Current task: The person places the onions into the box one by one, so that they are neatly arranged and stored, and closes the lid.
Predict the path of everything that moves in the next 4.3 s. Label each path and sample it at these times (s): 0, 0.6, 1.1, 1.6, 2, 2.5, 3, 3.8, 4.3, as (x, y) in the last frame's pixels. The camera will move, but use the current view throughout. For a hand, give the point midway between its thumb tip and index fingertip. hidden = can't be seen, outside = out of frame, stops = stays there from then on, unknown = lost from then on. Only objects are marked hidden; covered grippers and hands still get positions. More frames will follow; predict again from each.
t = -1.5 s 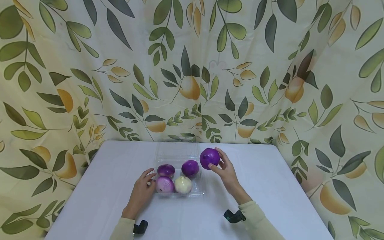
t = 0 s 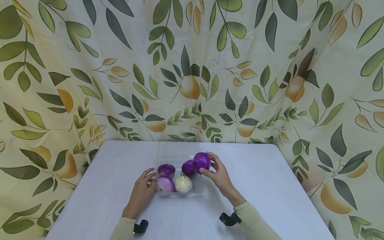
large purple onion with a pale end: (202, 163) (194, 159) (188, 161) (183, 163) (181, 166) (180, 168) (179, 168) (178, 170) (178, 171)
right hand: (210, 161) (202, 157) (194, 159) (189, 162) (186, 166) (185, 168) (184, 168) (184, 167) (183, 171)

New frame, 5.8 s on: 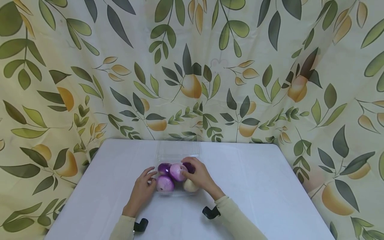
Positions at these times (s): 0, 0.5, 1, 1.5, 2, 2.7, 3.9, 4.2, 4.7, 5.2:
right hand: (189, 167) (196, 159) (204, 151) (208, 147) stops

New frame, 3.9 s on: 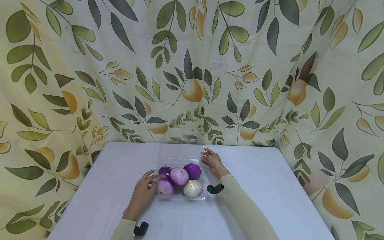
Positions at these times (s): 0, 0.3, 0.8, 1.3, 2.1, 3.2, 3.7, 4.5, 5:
left hand: (162, 178) (163, 179) (163, 179) (164, 179) (166, 179) (158, 158) (159, 143) (163, 137) (164, 135)

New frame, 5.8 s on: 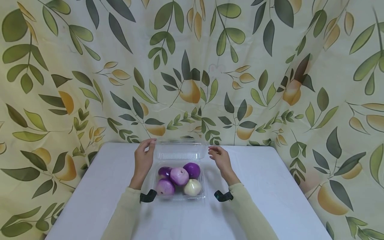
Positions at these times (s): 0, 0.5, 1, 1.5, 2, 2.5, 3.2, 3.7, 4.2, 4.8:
large purple onion with a pale end: (179, 176) (179, 176) (179, 176) (179, 176) (179, 176) (181, 169) (181, 164) stops
clear plastic clamshell box: (179, 173) (179, 173) (180, 173) (180, 175) (180, 174) (180, 171) (180, 167) stops
white onion: (193, 187) (193, 187) (193, 187) (193, 187) (193, 187) (193, 180) (193, 176) (193, 175) stops
left hand: (162, 140) (160, 143) (160, 149) (160, 155) (162, 159) (164, 161) (165, 164) (166, 168) stops
right hand: (216, 149) (215, 145) (212, 150) (211, 155) (211, 158) (211, 161) (209, 165) (209, 167) stops

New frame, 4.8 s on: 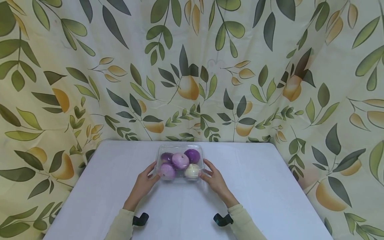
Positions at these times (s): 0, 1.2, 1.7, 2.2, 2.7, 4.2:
left hand: (165, 167) (164, 168) (161, 168) (163, 176) stops
right hand: (208, 166) (208, 167) (210, 167) (211, 173) (209, 176) (209, 175)

